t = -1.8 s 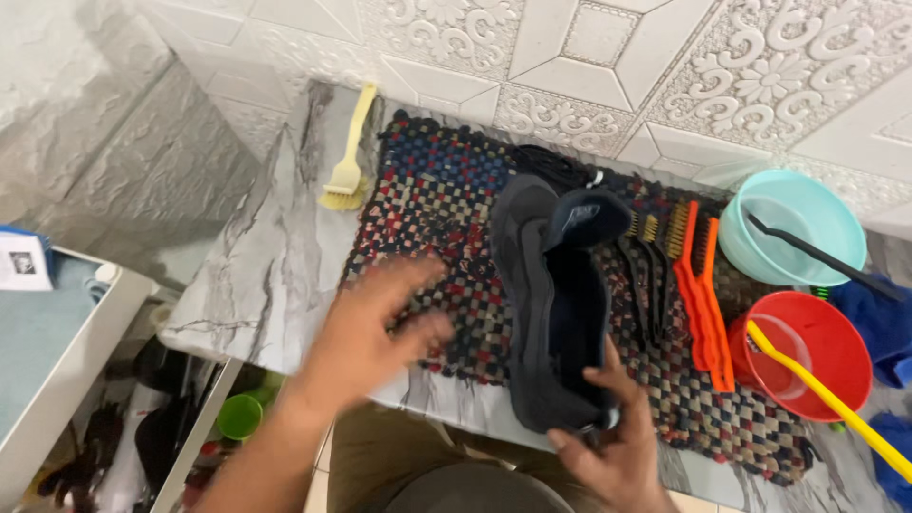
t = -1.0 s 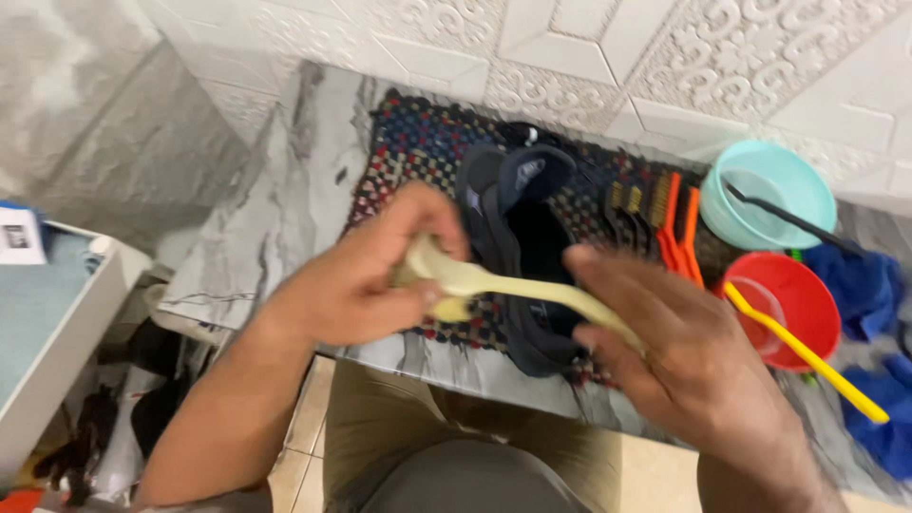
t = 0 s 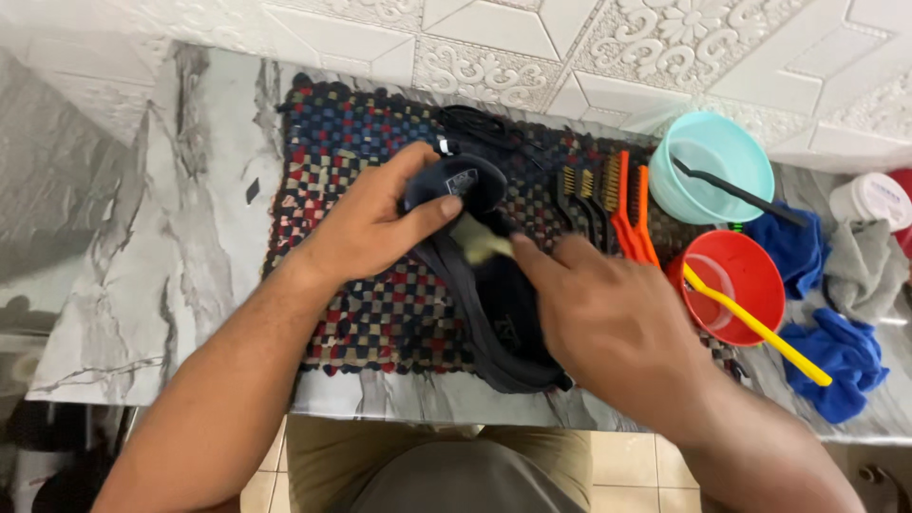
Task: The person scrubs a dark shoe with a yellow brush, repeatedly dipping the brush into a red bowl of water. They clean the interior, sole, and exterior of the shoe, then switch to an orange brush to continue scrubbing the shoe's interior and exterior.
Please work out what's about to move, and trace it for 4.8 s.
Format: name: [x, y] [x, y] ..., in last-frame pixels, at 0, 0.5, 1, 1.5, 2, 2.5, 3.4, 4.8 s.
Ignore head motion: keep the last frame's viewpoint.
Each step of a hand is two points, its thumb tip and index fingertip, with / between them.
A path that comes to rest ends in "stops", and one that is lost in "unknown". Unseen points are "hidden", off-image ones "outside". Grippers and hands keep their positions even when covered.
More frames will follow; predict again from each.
dark navy shoe: [482, 271] [490, 266] [503, 248] [517, 254] [483, 251] [478, 243] [485, 248] [471, 255]
pale yellow long-handled scrub brush: [499, 245] [523, 264] [636, 258] [721, 294] [595, 262] [802, 337] [759, 313] [807, 326]
left hand: [458, 210]/[444, 203] [463, 236]/[461, 187] [469, 224]/[434, 153] [466, 245]/[436, 115] [369, 148]/[416, 134] [381, 152]/[440, 134] [401, 155]/[447, 141] [380, 161]/[439, 152]
right hand: [549, 291]/[517, 243] [559, 321]/[530, 271] [724, 308]/[688, 270] [628, 351]/[655, 369] [555, 315]/[560, 308] [878, 389]/[845, 354] [796, 367]/[770, 339] [871, 399]/[856, 353]

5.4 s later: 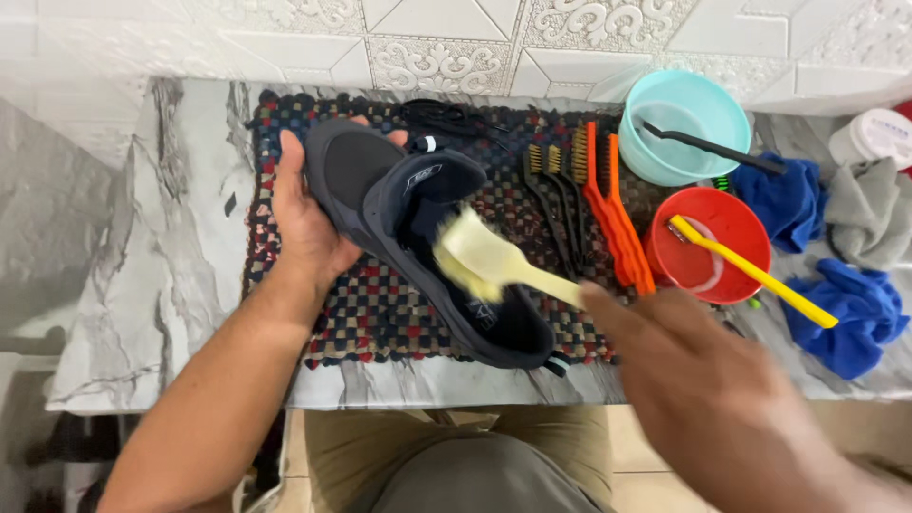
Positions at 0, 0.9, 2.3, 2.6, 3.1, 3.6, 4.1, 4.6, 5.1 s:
dark navy shoe: [420, 239] [383, 226] [398, 219] [411, 220] [409, 231] [382, 209] [381, 194] [433, 222] [412, 249]
pale yellow long-handled scrub brush: [524, 275] [467, 301] [482, 263] [500, 309] [464, 243] [424, 219] [414, 192] [630, 255] [720, 271]
left hand: [285, 143]/[367, 136] [249, 138]/[326, 120] [266, 113]/[345, 110] [289, 115]/[357, 116] [423, 207]/[422, 185] [349, 144]/[376, 151] [339, 139]/[361, 160] [374, 170]/[403, 170] [361, 179]/[401, 190]
right hand: [637, 359]/[596, 296] [538, 389]/[495, 337] [548, 327]/[498, 281] [576, 379]/[533, 341] [552, 316]/[483, 254] [499, 296]/[436, 229] [442, 237]/[405, 193] [749, 313]/[713, 263] [813, 323]/[771, 282]

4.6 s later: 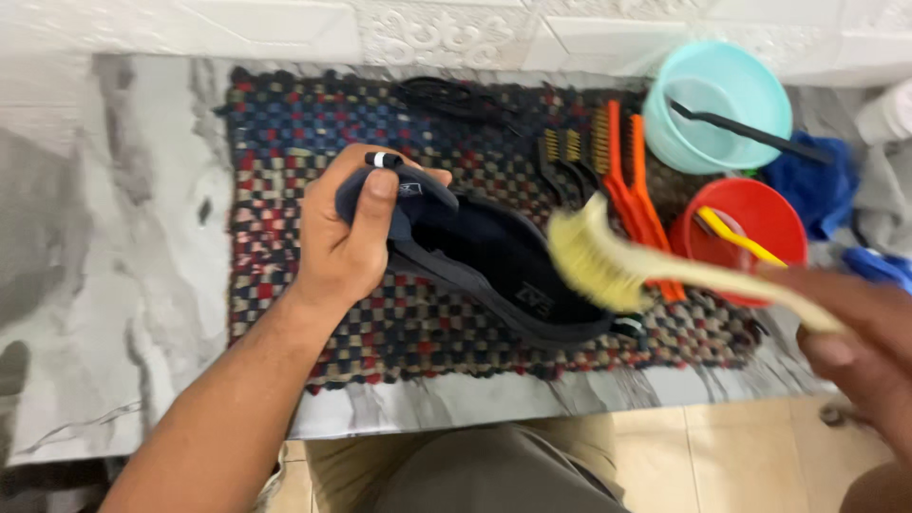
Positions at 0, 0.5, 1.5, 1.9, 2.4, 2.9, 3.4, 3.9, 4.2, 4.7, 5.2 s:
dark navy shoe: [463, 254] [435, 280] [438, 267] [421, 267] [419, 267] [434, 277] [425, 270] [420, 257] [404, 241] [411, 257] [391, 227]
pale yellow long-handled scrub brush: [677, 269] [763, 275] [658, 261] [470, 253] [464, 249] [530, 349] [451, 270] [460, 259] [445, 247] [438, 279] [404, 240]
left hand: [390, 194]/[422, 187] [373, 203]/[417, 207] [428, 223]/[438, 213] [424, 221]/[434, 216] [431, 219]/[427, 218] [430, 222]/[432, 211] [432, 220]/[432, 210] [431, 218]/[434, 195] [427, 217]/[433, 200] [413, 210]/[427, 191] [404, 189]/[411, 198]
right hand: [825, 346]/[777, 282] [867, 335]/[822, 289] [730, 343]/[697, 314] [538, 332]/[480, 264] [556, 342]/[488, 269] [630, 418]/[551, 340] [537, 339]/[471, 282] [529, 350]/[485, 287] [475, 315]/[446, 256] [514, 324]/[450, 262] [456, 297]/[440, 283]

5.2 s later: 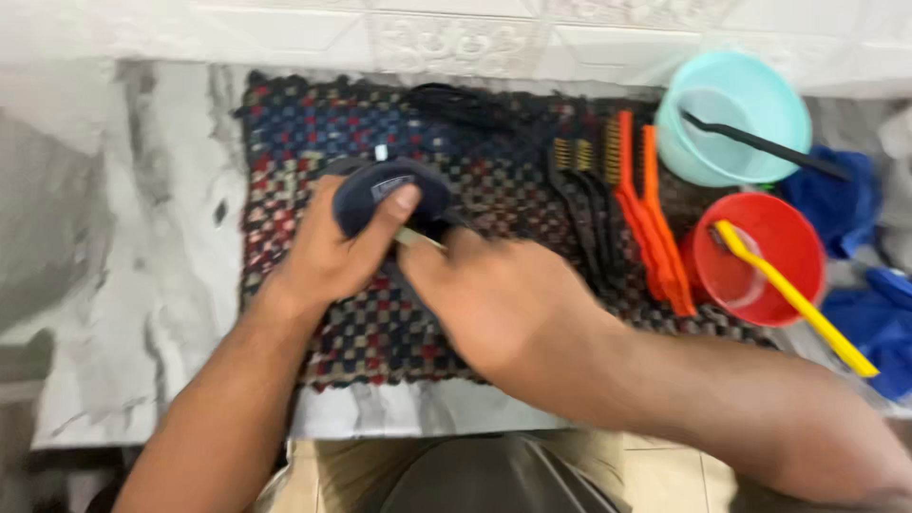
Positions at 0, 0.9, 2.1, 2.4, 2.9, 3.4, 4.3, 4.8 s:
dark navy shoe: [406, 228] [405, 243] [441, 274] [442, 272] [457, 281] [464, 270] [464, 275] [457, 275]
pale yellow long-handled scrub brush: [418, 241] [428, 226] [434, 232] [439, 232] [512, 315] [588, 345] [792, 295] [787, 281]
left hand: [421, 191]/[427, 200] [414, 184]/[417, 196] [419, 203]/[435, 199] [414, 193]/[416, 200] [414, 200]/[420, 208] [415, 205]/[418, 184] [425, 212]/[457, 208] [402, 200]/[425, 183]
right hand: [466, 299]/[451, 285] [473, 288]/[466, 283] [486, 288]/[488, 286] [497, 289]/[486, 276] [609, 382]/[575, 352] [767, 449]/[720, 396] [887, 397]/[876, 335] [878, 384]/[850, 324]

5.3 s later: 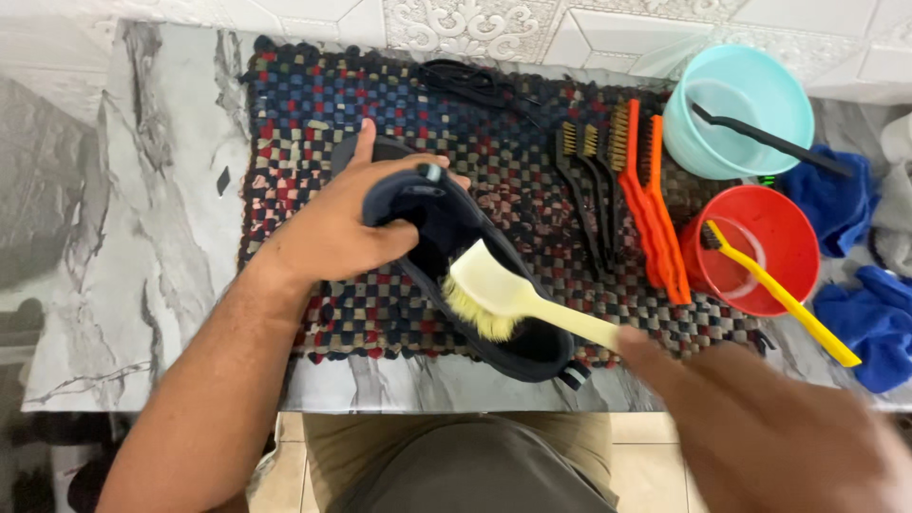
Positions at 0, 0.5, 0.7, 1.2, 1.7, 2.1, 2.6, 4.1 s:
pale yellow long-handled scrub brush: [542, 308] [514, 306] [464, 230] [528, 333] [473, 215] [490, 243] [550, 343] [503, 288]
left hand: [415, 230]/[466, 193] [417, 232]/[463, 183] [411, 229]/[456, 181] [420, 223]/[464, 190] [432, 198]/[462, 184] [437, 202]/[470, 187] [442, 218]/[474, 192] [404, 195]/[457, 179]
right hand: [709, 401]/[640, 337] [589, 446]/[549, 315] [551, 305]/[490, 250] [623, 442]/[555, 336] [554, 287]/[482, 227] [590, 333]/[525, 267] [650, 451]/[587, 347] [570, 340]/[520, 306]

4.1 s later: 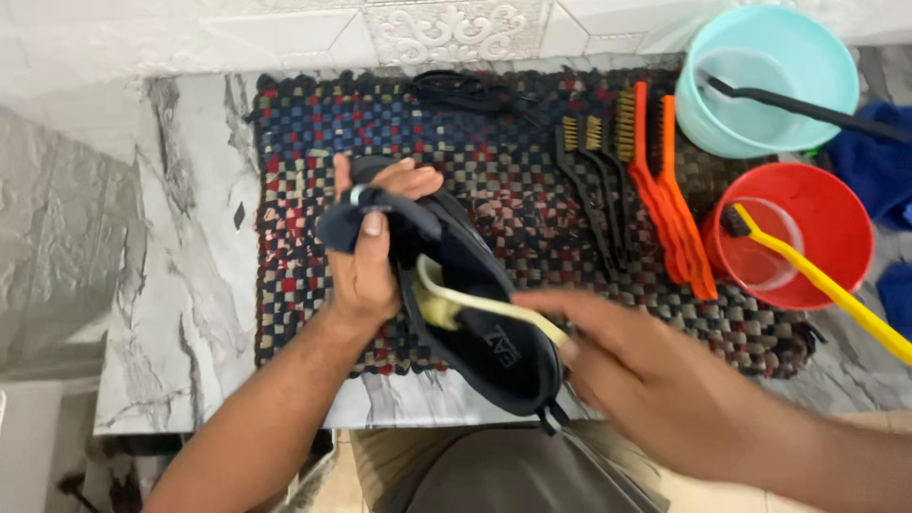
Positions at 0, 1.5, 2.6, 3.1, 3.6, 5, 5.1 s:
dark navy shoe: [449, 285] [422, 294] [430, 311] [426, 292] [435, 300] [477, 303] [418, 273]
pale yellow long-handled scrub brush: [487, 305] [477, 345] [456, 366] [433, 328] [486, 361] [589, 359] [615, 337]
left hand: [372, 226]/[433, 198] [354, 217]/[420, 214] [390, 221]/[402, 215] [390, 229]/[404, 201] [386, 229]/[417, 183] [448, 256]/[435, 256] [409, 252]/[406, 230]
right hand: [557, 355]/[508, 320] [578, 460]/[502, 358] [518, 449]/[466, 395] [489, 425]/[449, 364] [586, 479]/[498, 408] [717, 427]/[656, 341] [804, 422]/[788, 378]

